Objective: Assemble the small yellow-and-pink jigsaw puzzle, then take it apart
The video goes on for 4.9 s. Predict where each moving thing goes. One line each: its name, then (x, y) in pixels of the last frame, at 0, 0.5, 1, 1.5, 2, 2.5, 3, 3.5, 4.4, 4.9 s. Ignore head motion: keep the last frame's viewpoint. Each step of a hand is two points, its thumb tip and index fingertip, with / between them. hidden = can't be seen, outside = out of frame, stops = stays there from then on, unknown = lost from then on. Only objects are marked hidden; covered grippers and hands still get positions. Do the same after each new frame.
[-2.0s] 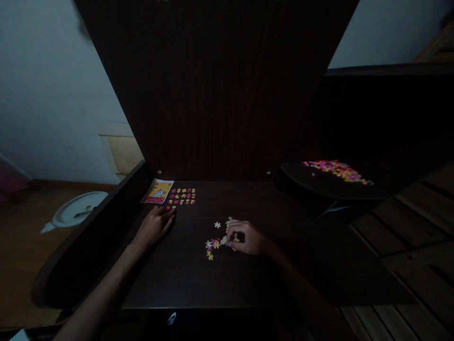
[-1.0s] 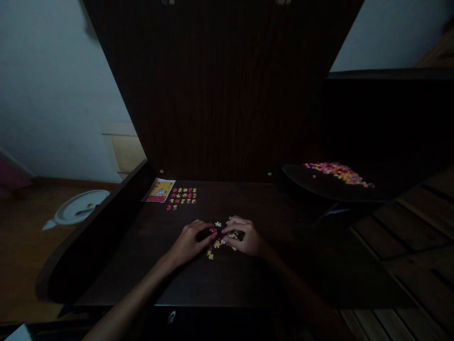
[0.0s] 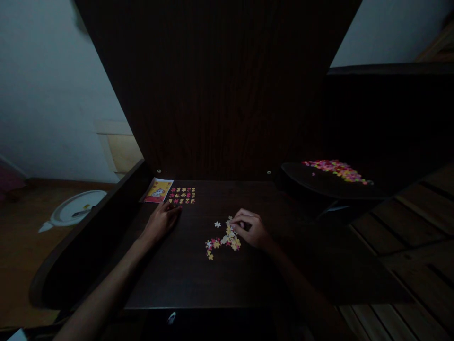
yellow puzzle piece with white back: (217, 224) (217, 224) (217, 224) (217, 224) (217, 224) (230, 220) stops
left hand: (178, 213)/(182, 210) (200, 225)/(208, 220) (226, 227)/(232, 218) (227, 228)/(232, 224) (222, 224)/(223, 226) (225, 221)/(232, 218) (225, 219)/(226, 220) (223, 222)/(226, 221) (226, 237)/(229, 233) (223, 232)/(225, 233)
right hand: (232, 224)/(230, 225) (232, 225)/(227, 219) (234, 225)/(230, 223) (237, 223)/(232, 222) (237, 223)/(233, 223) (236, 226)/(232, 225) (235, 228)/(232, 227) (235, 230)/(231, 227) (236, 226)/(233, 227) (233, 237)/(231, 233)

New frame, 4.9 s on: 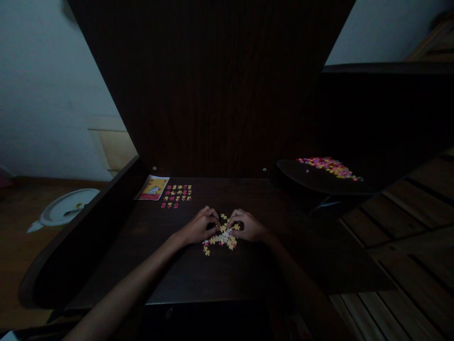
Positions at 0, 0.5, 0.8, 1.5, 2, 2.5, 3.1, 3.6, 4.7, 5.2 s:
yellow puzzle piece: hidden hidden hidden hidden hidden hidden (193, 207) (184, 208) stops
left hand: (220, 229)/(221, 229) (215, 222)/(218, 223) (222, 238)/(227, 233) (219, 243)/(220, 241) (217, 245)/(218, 240) (217, 233)/(219, 232) (194, 207)/(193, 209) (186, 212)/(186, 213) (183, 213)/(186, 208) (218, 241)/(222, 238)
right hand: (229, 233)/(227, 229) (232, 220)/(231, 220) (230, 231)/(226, 228) (228, 237)/(222, 234) (226, 234)/(225, 235) (224, 226)/(223, 228) (224, 222)/(221, 223) (225, 222)/(223, 224) (229, 236)/(226, 234) (227, 242)/(227, 240)

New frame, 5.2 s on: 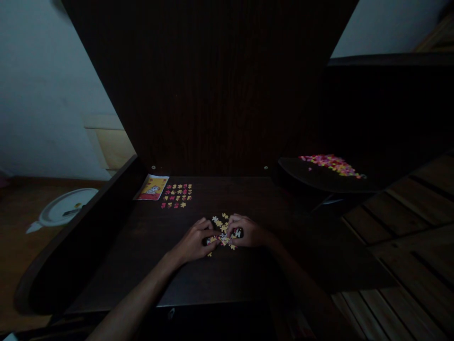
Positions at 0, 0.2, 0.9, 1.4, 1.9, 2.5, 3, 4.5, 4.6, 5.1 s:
left hand: (219, 241)/(223, 238) (219, 241)/(222, 240) (221, 239)/(221, 243) (215, 235)/(217, 237) (225, 248)/(227, 245) (230, 239)/(232, 233) (218, 234)/(221, 230) (195, 213)/(195, 211) (190, 209)/(190, 207) (187, 206)/(189, 203)
right hand: (229, 242)/(228, 240) (231, 241)/(231, 240) (232, 235)/(229, 231) (231, 242)/(231, 238) (231, 232)/(229, 230) (230, 225)/(229, 225) (232, 240)/(227, 235) (239, 222)/(237, 225) stops

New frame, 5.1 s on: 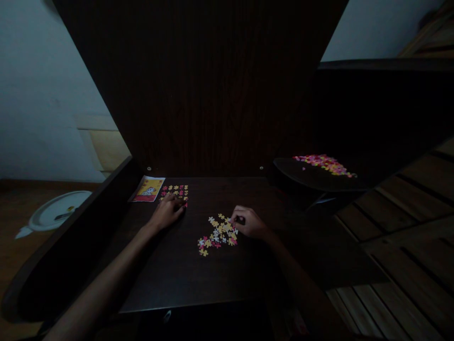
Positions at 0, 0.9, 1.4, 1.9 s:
left hand: (184, 207)/(185, 205) (201, 217)/(204, 214) (234, 250)/(234, 242) (228, 235)/(229, 232)
right hand: (234, 223)/(232, 225) (239, 240)/(233, 236) (239, 239)/(231, 236) (232, 229)/(229, 230)

